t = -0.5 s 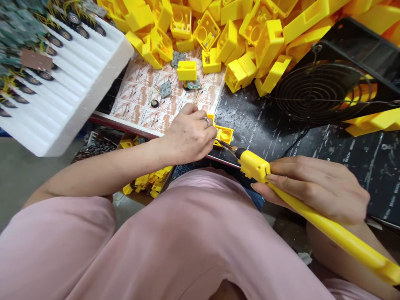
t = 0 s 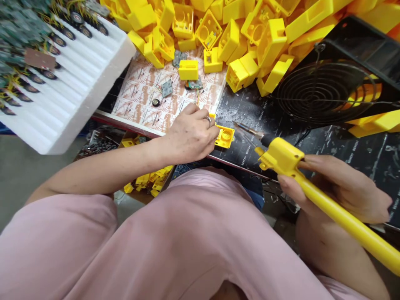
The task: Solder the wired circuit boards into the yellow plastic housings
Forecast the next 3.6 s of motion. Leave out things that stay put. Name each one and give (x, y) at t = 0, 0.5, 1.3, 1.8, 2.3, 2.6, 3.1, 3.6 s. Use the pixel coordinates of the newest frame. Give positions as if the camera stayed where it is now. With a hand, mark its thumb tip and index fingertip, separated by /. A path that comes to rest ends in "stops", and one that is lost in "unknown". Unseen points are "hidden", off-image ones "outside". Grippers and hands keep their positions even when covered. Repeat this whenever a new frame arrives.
yellow soldering gun: (300, 179) (274, 158) (231, 123) (183, 99) (258, 128) (292, 140) (268, 136) (263, 140)
yellow plastic housing: (224, 137) (223, 137) (126, 124) hidden hidden hidden hidden hidden
yellow plastic housing: (212, 120) (212, 120) (126, 86) hidden hidden hidden hidden hidden
yellow plastic housing: (189, 70) (189, 70) (189, 70) (192, 72) (194, 74) (221, 101) (224, 132) (232, 142)
yellow plastic housing: (237, 77) (237, 77) (237, 77) (237, 77) (237, 77) (237, 77) (237, 77) (245, 72)
left hand: (213, 134)/(205, 138) (208, 109)/(208, 89) (110, 101)/(140, 98) unknown

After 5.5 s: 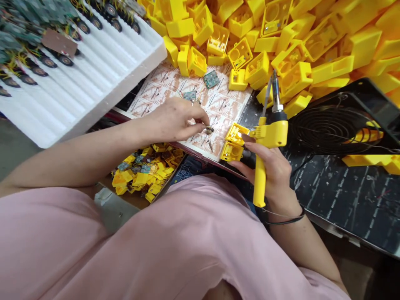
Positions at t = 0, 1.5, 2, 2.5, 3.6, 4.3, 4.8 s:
yellow soldering gun: (265, 146) hidden hidden (285, 179) (308, 206) (280, 199) (291, 199)
small wired circuit board: (201, 127) hidden hidden (212, 143) hidden hidden hidden
left hand: (204, 123)/(206, 124) (220, 145)/(216, 145) (218, 145)/(216, 146) (219, 148)/(220, 137) (215, 146)/(215, 149) (216, 147)/(214, 149) (217, 149)/(214, 151)

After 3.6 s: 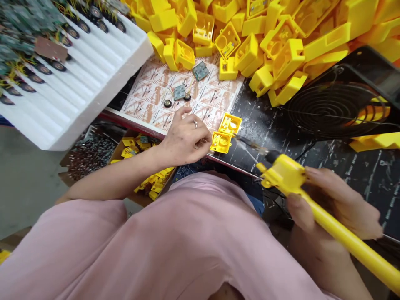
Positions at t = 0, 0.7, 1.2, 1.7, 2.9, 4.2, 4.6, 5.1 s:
yellow soldering gun: (301, 193) (273, 189) (284, 187) (274, 151) (267, 110) (298, 175) (280, 175) (286, 174)
small wired circuit board: (201, 71) (201, 71) (201, 71) (201, 71) (231, 115) hidden hidden hidden
left hand: (206, 139)/(207, 142) (208, 140)/(207, 142) (209, 142)/(207, 145) (208, 137)/(208, 133) (219, 92)/(235, 101) (215, 124)/(214, 125) stops
right hand: (281, 188)/(305, 168) (254, 184)/(263, 186) (269, 189)/(271, 189) (250, 153)/(248, 145) (238, 121)/(236, 112) (281, 167)/(303, 148) (256, 168)/(269, 172) (266, 170)/(270, 176)

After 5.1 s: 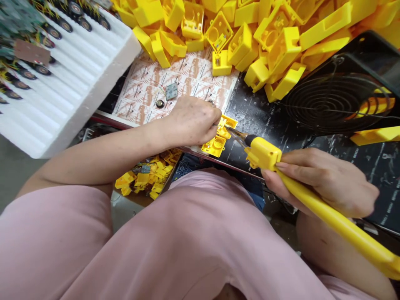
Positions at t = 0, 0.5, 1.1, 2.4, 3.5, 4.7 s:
yellow soldering gun: (283, 175) (290, 166) (270, 167) (305, 170) hidden (260, 129)
yellow plastic housing: (221, 63) (221, 63) (221, 63) (221, 63) (226, 140) (225, 138)
small wired circuit board: (171, 91) (171, 91) (171, 91) (171, 91) (171, 91) (195, 136)
left hand: (210, 125)/(208, 126) (213, 116)/(215, 118) (215, 118)/(215, 119) (202, 130)/(210, 102) (229, 123)/(228, 120) (199, 140)/(201, 135)
right hand: (261, 171)/(266, 177) (266, 160)/(297, 139) (247, 160)/(265, 168) (281, 157)/(318, 147) unknown

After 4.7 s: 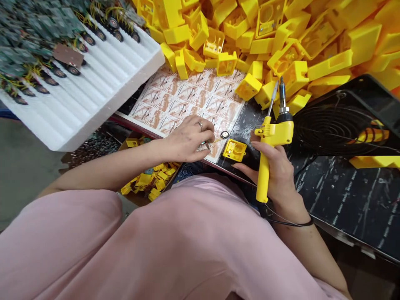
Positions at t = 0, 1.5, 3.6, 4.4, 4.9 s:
yellow soldering gun: (269, 144) hidden (285, 203) (294, 196) (291, 191)
left hand: (209, 148)/(210, 143) (217, 141)/(217, 143) (222, 144)/(218, 144) (220, 148)/(218, 147) (223, 136)/(222, 138)

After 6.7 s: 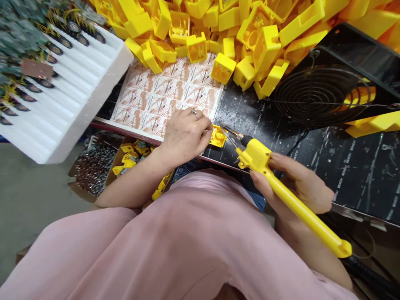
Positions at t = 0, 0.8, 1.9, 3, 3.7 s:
yellow soldering gun: (270, 175) (274, 179) (290, 173) (289, 156) (255, 133)
right hand: (247, 171)/(269, 153) (259, 173)/(265, 179) (270, 165)/(295, 156) (257, 161)/(264, 143) (225, 153)/(235, 130)

